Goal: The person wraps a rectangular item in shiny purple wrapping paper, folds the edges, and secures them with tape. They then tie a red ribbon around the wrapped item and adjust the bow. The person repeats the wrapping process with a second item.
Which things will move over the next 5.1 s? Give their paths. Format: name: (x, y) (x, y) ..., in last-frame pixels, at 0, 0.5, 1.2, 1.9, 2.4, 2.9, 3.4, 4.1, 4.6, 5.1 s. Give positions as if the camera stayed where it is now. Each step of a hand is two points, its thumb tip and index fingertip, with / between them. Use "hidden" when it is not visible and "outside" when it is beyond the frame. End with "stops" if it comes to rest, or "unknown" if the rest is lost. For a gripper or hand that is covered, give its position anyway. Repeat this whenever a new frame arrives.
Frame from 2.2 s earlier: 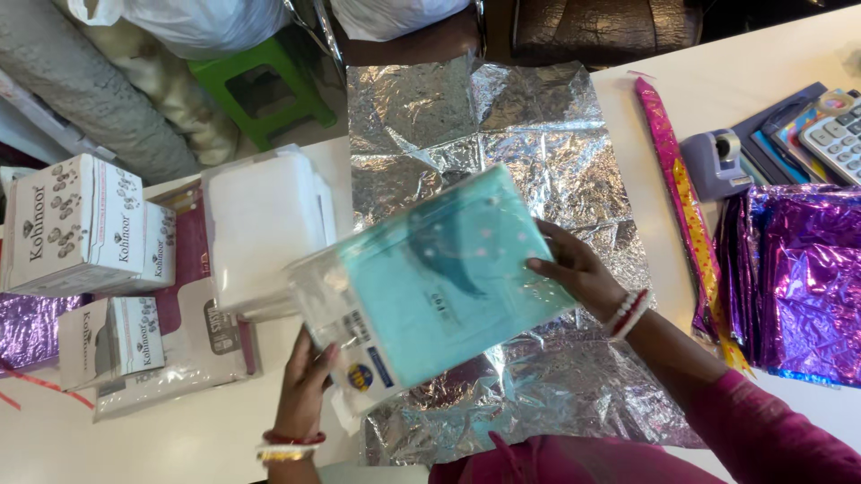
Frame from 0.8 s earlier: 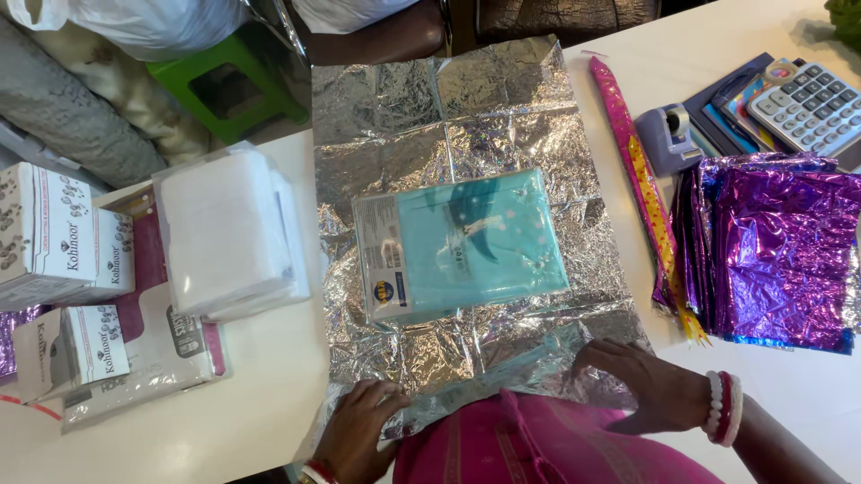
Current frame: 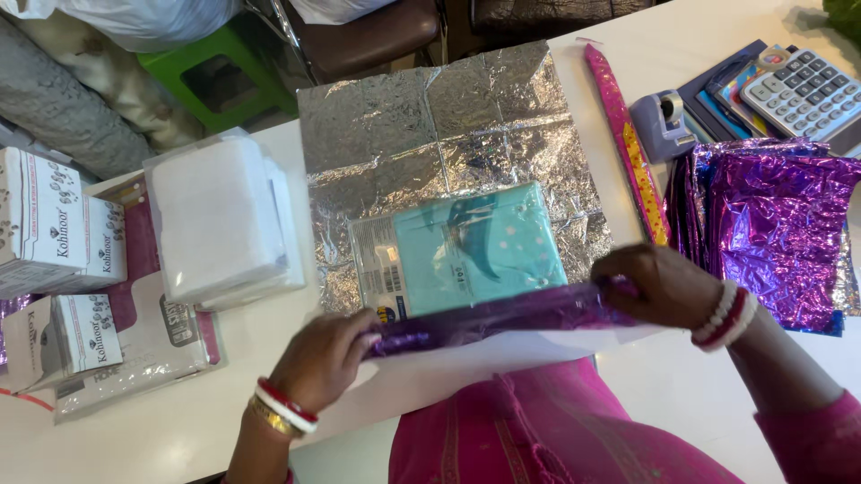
teal cloth in clear plastic packet: (457, 255) (457, 255) (449, 194) (454, 220) (459, 217) (459, 217) (459, 217) hidden hidden hidden
purple and silver foil wrapping sheet: (457, 208) (462, 203) (448, 201) (460, 210) (458, 209) (459, 214) (464, 208) (472, 264) (479, 276) (477, 278)
left hand: (374, 336)/(371, 333) (369, 236)/(361, 237) (405, 258)/(384, 235) (419, 262)/(397, 240) (463, 280)/(441, 236) (476, 280)/(455, 227) (479, 274)/(459, 220) (418, 280)/(400, 255) (330, 310)/(331, 297) (343, 343)/(338, 349)
right hand: (607, 296)/(599, 283) (558, 205)/(558, 201) (523, 217)/(522, 178) (504, 243)/(509, 207) (480, 187)/(476, 154) (455, 151)/(449, 80) (450, 111)/(456, 106) (479, 346)/(449, 307) (486, 331)/(456, 315) (501, 353)/(464, 334)

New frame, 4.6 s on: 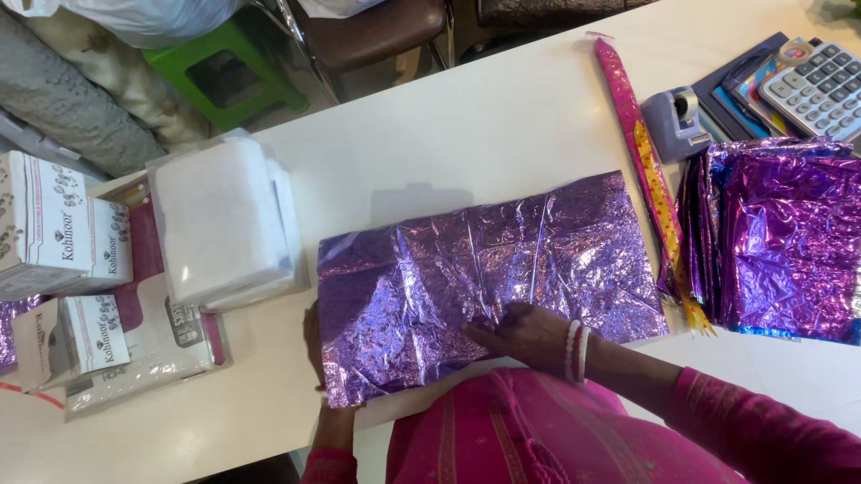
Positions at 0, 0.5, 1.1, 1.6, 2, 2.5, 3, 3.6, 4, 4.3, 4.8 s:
purple and silver foil wrapping sheet: (487, 285) (485, 285) (484, 283) (483, 287) (478, 291) (481, 291) (482, 290) (482, 282) (480, 272) (484, 262) (488, 263)
left hand: (337, 318)/(338, 304) (350, 350)/(345, 355) (458, 288)/(416, 233) (422, 271)/(375, 239) (361, 276)/(327, 261) (327, 266)/(325, 278) (404, 336)/(358, 297) (404, 358)/(426, 328) (412, 352)/(428, 324) (432, 339)/(436, 306) (404, 316)/(413, 277)
right hand: (495, 340)/(464, 323) (510, 362)/(472, 342) (469, 261)/(480, 215) (493, 238)/(519, 192) (572, 190)/(606, 172) (590, 179)/(603, 182) (536, 308)/(542, 241) (524, 337)/(505, 302) (528, 304)/(506, 288) (531, 289)/(511, 280) (560, 258)/(514, 229)

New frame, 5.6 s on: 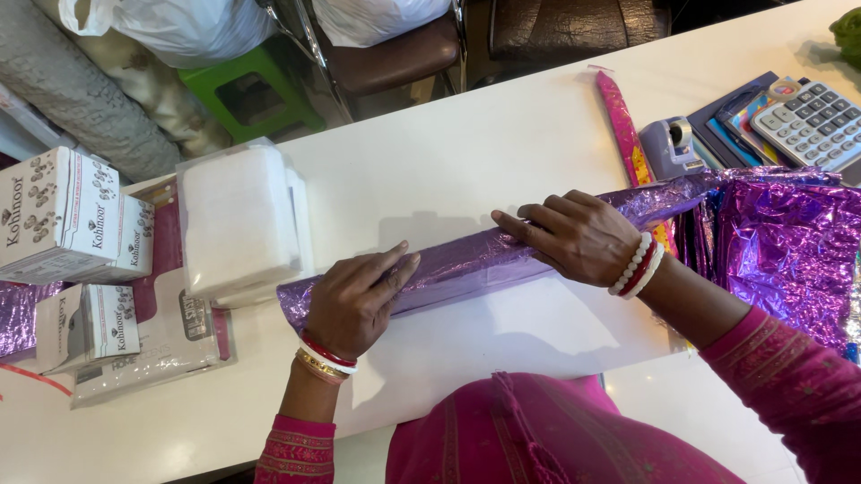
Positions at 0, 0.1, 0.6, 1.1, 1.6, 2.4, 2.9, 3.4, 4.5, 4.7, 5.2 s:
left hand: (394, 280)/(418, 255) (392, 274)/(417, 255) (389, 269)/(408, 253) (489, 242)/(464, 210) (510, 236)/(491, 204) (502, 253)/(491, 208) (502, 243)/(505, 200) (495, 236)/(505, 219) (493, 240)/(487, 208) (492, 244)/(486, 216) (493, 243)/(485, 215)
right hand: (523, 244)/(497, 213) (520, 240)/(493, 214) (523, 229)/(496, 214) (525, 234)/(499, 216) (684, 183)/(725, 172) (694, 154)/(707, 174) (587, 206)/(586, 230) (596, 215)/(597, 227) (569, 218)/(608, 218) (524, 239)/(528, 205) (563, 224)/(565, 194)

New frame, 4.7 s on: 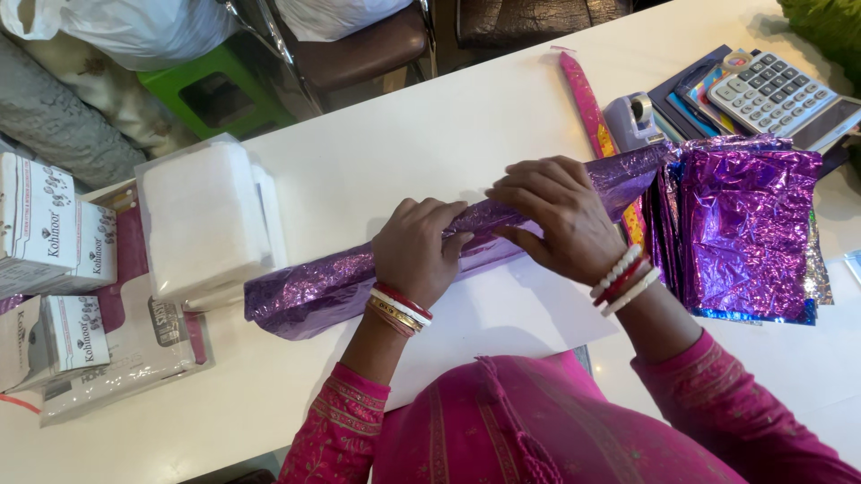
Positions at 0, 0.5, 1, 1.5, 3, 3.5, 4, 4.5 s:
purple and silver foil wrapping sheet: (471, 235) (468, 238) (467, 238) (459, 184) (461, 175) stops
left hand: (470, 234)/(462, 206) (471, 232)/(461, 205) (470, 243)/(461, 213) (453, 194)/(456, 162) (461, 175)/(481, 142) (461, 175)/(479, 150) (461, 166)/(468, 155) (458, 169)/(465, 154)
right hand: (501, 227)/(502, 193) (540, 210)/(540, 180) (606, 197)/(623, 163) (681, 126)/(680, 132) (651, 167)/(657, 168) (669, 136)/(668, 140) (489, 156)/(488, 156) (486, 154)/(514, 132)

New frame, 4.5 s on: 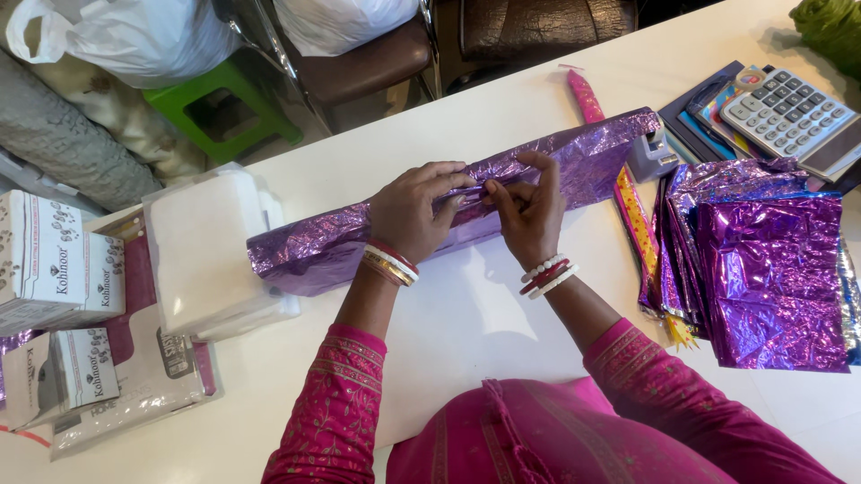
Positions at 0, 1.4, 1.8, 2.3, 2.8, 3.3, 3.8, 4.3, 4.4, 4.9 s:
left hand: (463, 198)/(469, 184) (429, 211)/(407, 206) (420, 202)/(406, 199) (419, 194)/(406, 191) (419, 194)/(405, 190) (419, 195)/(406, 192) (420, 199)/(407, 194) (413, 206)/(405, 187) (409, 209)/(405, 185) (424, 193)/(404, 183)
right hand: (491, 181)/(518, 159) (664, 142)/(671, 153) (667, 144)/(668, 153) (685, 152)/(680, 155) (666, 169)/(662, 172) (663, 172)/(661, 167) (675, 176)/(676, 179) (444, 202)/(443, 202) (430, 199)/(431, 200) (426, 204)/(428, 200)

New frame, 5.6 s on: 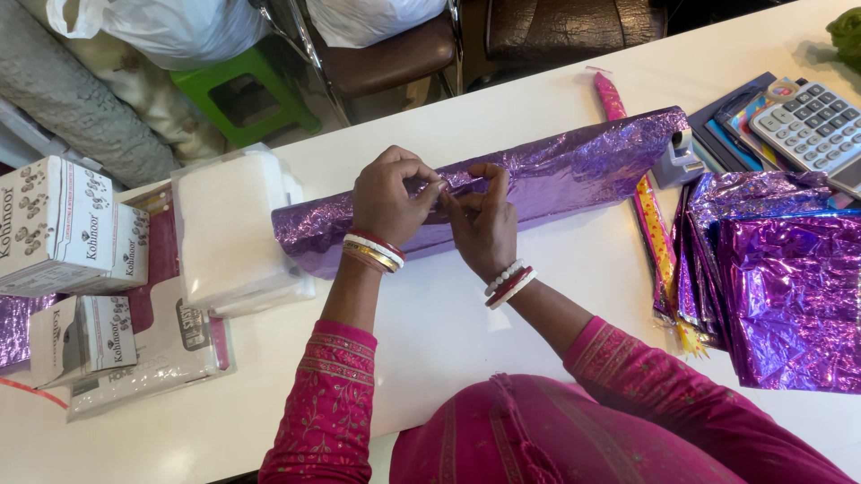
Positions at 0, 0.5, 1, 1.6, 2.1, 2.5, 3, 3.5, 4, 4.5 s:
left hand: (441, 183)/(432, 182) (438, 181)/(432, 178) (404, 209)/(388, 179) (397, 205)/(377, 180) (393, 199)/(375, 177) (395, 197)/(377, 175) (394, 199)/(376, 175) (383, 205)/(371, 173) (371, 221)/(372, 181) (382, 209)/(373, 182)
right hand: (447, 193)/(473, 174) (453, 206)/(482, 175) (658, 146)/(672, 146) (688, 153)/(687, 160) (699, 170)/(693, 170) (687, 171)/(684, 172) (685, 172)/(685, 176) (426, 225)/(426, 217) (388, 215)/(392, 176) (395, 216)/(412, 161)

